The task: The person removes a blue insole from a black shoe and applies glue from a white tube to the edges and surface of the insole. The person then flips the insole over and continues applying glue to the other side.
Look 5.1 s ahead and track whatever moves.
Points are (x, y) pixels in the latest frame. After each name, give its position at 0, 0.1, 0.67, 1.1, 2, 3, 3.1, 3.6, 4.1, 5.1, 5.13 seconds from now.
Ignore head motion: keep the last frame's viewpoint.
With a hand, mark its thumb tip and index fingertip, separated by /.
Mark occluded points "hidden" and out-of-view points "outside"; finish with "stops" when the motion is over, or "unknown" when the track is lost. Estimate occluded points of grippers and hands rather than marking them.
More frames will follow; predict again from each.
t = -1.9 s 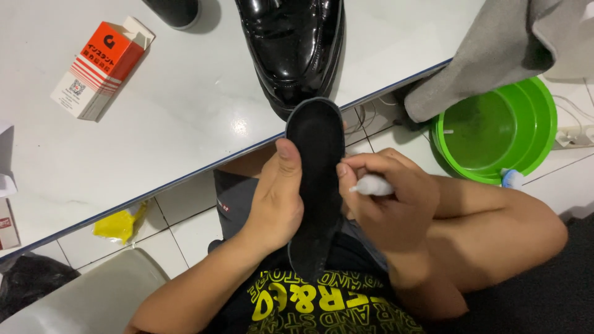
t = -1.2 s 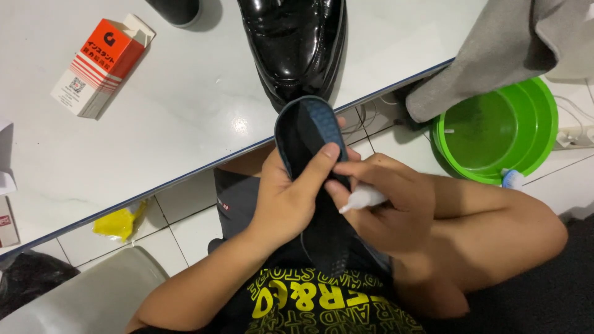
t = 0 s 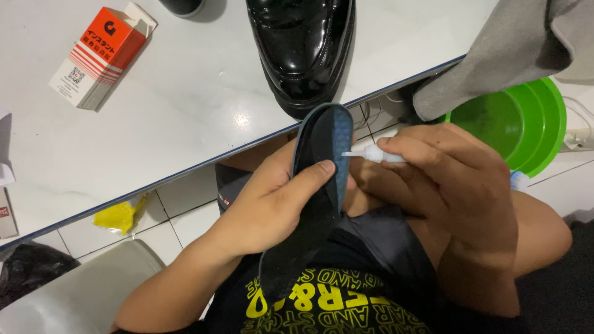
black and blue insole: (316, 206) (316, 206) (310, 212) (315, 210) (313, 214) (317, 211) (318, 208) (319, 204) (328, 194) (456, 133) (454, 133)
white glue tube: (385, 153) (386, 150) (455, 146) (456, 149) (445, 149) (406, 167) (396, 169) (394, 175) (410, 170) (555, 118) (552, 118)
left hand: (326, 167)/(344, 163) (325, 170)/(345, 162) (341, 171)/(345, 177) (336, 163)/(348, 169) (332, 176)/(342, 168) (337, 165)/(337, 169) (326, 153)/(335, 166) (314, 145)/(334, 164) (327, 132)/(346, 155) (504, 17)/(475, 115) (503, 17)/(475, 116)
right hand: (364, 176)/(383, 144) (368, 174)/(384, 142) (438, 156)/(454, 130) (433, 161)/(452, 133) (427, 165)/(444, 135) (370, 177)/(389, 161) (361, 180)/(382, 165) (352, 177)/(377, 168) (364, 171)/(392, 167) (493, 89)/(539, 97) (494, 89)/(536, 96)

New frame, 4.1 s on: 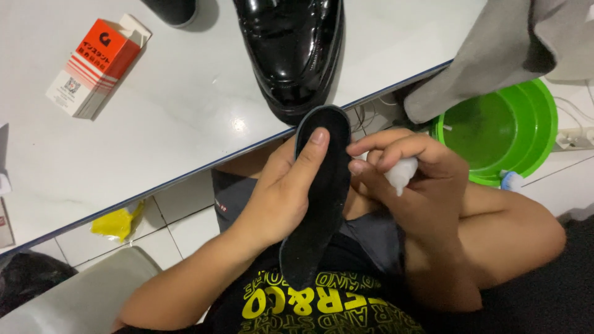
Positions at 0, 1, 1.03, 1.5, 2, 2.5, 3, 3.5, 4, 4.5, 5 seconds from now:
black and blue insole: (322, 197) (446, 135) (444, 135) (445, 134) (440, 141) (438, 141) (439, 140) (440, 145) (437, 143) (439, 145) (441, 148)
white glue tube: (402, 172) (544, 119) (541, 119) (543, 123) (568, 92) (525, 107) (524, 109) (525, 119) outside (554, 101) (546, 95)
left hand: (319, 136)/(339, 159) (487, 21)/(466, 117) (486, 22)/(466, 117) (509, 79)/(491, 113) (481, 85)/(470, 120) (479, 83)/(466, 119) (484, 68)/(489, 105) (491, 85)/(477, 123) (485, 80)/(472, 120) (472, 87)/(462, 128) (467, 84)/(454, 132)
right hand: (358, 174)/(384, 169) (483, 90)/(527, 99) (484, 90)/(524, 98) (478, 127)/(521, 114) (551, 114)/(559, 78) (506, 118)/(536, 88) (509, 117)/(533, 91) (516, 130)/(532, 112) (586, 148)/outside (523, 126)/(544, 71) (514, 104)/(503, 90)

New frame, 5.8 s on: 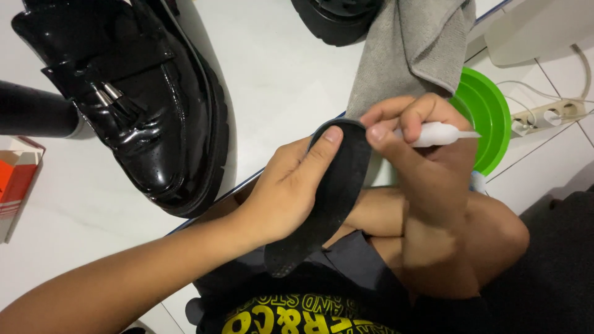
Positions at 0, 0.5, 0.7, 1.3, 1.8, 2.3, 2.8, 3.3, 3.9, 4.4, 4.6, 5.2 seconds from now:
black and blue insole: (329, 200) (328, 197) (329, 199) (327, 199) (338, 199) (367, 204) (339, 197) (306, 244) (280, 260) stops
white glue tube: (433, 135) (442, 146) (437, 148) (440, 150) (453, 151) (521, 159) (474, 143) (403, 178) (363, 193) (367, 204) (366, 206) (374, 186)
small white glue cap: hidden hidden hidden hidden hidden (313, 137) (277, 126) (260, 115) stops
left hand: (331, 136)/(341, 175) (332, 135)/(343, 174) (335, 139)/(345, 173) (334, 140)/(345, 174) (344, 153)/(356, 173) (317, 150)/(339, 141) (286, 123)/(279, 86) (294, 214)/(301, 210) (272, 228)/(276, 224) (263, 226)/(269, 215) (265, 227)/(270, 215) (244, 212)/(265, 203)
right hand: (371, 145)/(406, 142) (370, 143)/(414, 147) (366, 143)/(409, 150) (367, 142)/(409, 149) (383, 136)/(423, 149) (438, 155)/(482, 160) (402, 143)/(441, 150) (341, 188)/(380, 186) (307, 193)/(343, 201) (308, 212)/(343, 216) (308, 217)/(341, 218) (315, 214)/(343, 192)

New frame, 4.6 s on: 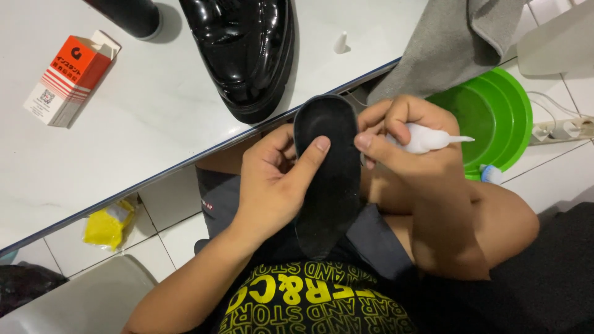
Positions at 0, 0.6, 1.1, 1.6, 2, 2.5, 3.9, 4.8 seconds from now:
black and blue insole: (328, 179) (322, 185) (308, 202) (310, 201) (312, 203) (314, 204) (306, 203) (307, 206)
white glue tube: (426, 139) (433, 127) (397, 136) (392, 141) (388, 145) (385, 148) (403, 125) (398, 142)
left hand: (322, 149)/(326, 142) (304, 133)/(320, 135) (331, 163)/(327, 147) (326, 160)/(327, 143) (326, 162)/(327, 143) (329, 165)/(329, 148) (326, 153)/(328, 156) (327, 157)/(329, 160)
right hand: (362, 149)/(399, 148) (365, 153)/(400, 131) (401, 148)/(388, 125) (383, 159)/(388, 128) (383, 161)/(383, 135) (386, 164)/(382, 142) (395, 145)/(389, 110) (390, 161)/(387, 126)

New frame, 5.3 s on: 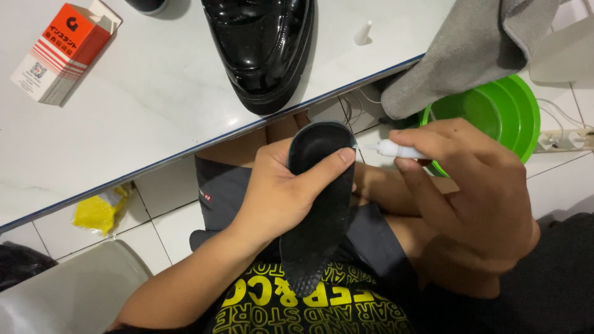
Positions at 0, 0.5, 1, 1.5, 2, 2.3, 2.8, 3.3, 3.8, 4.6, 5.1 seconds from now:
white glue tube: (403, 150) (402, 151) (407, 154) (522, 142) (501, 114) (501, 116) (498, 113) (447, 118) (400, 134) (399, 130) (398, 124)
left hand: (344, 158)/(347, 160) (346, 161)/(349, 160) (349, 157)/(353, 162) (355, 166)/(358, 165) (343, 160)/(344, 160) (345, 161)/(346, 165) (350, 161)/(352, 167) (347, 159)/(350, 162) (334, 154)/(342, 157) (329, 154)/(345, 153) (327, 150)/(352, 155)
right hand: (399, 164)/(396, 134) (402, 156)/(395, 138) (410, 168)/(400, 147) (500, 159)/(513, 125) (477, 128)/(504, 94) (480, 131)/(500, 93) (482, 128)/(493, 90) (407, 150)/(423, 109) (374, 159)/(382, 132) (356, 150)/(379, 130) (365, 143)/(381, 123)

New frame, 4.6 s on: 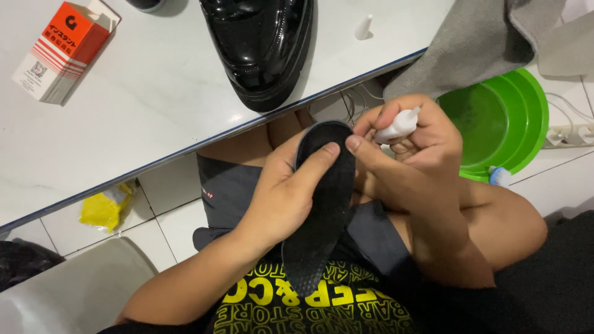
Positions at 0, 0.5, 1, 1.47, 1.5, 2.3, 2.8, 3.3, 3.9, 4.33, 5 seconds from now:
black and blue insole: (322, 208) (324, 207) (326, 207) (331, 209) (331, 209) (332, 204) (402, 135) (431, 126) (375, 66) (309, 102) (220, 126)
white glue tube: (399, 125) (399, 119) (400, 122) (411, 121) (412, 122) (421, 126) (542, 101) (585, 78) (549, 124) (510, 142) (458, 153)
left hand: (330, 149)/(346, 149) (328, 145)/(352, 150) (331, 152)/(350, 147) (332, 152)/(347, 171) (331, 151)/(347, 171) (332, 147)/(345, 155) (366, 172)/(368, 147) (329, 204)/(352, 154) (317, 175)/(262, 45) (334, 197)/(316, 189) (339, 161)/(316, 112)
right hand: (357, 146)/(380, 125) (366, 139)/(381, 119) (360, 142)/(382, 121) (364, 138)/(394, 121) (365, 138)/(395, 121) (373, 144)/(402, 124) (465, 106)/(512, 95) (536, 71)/(578, 58) (466, 108)/(518, 122) (432, 156)/(452, 156) (384, 163)/(426, 153)

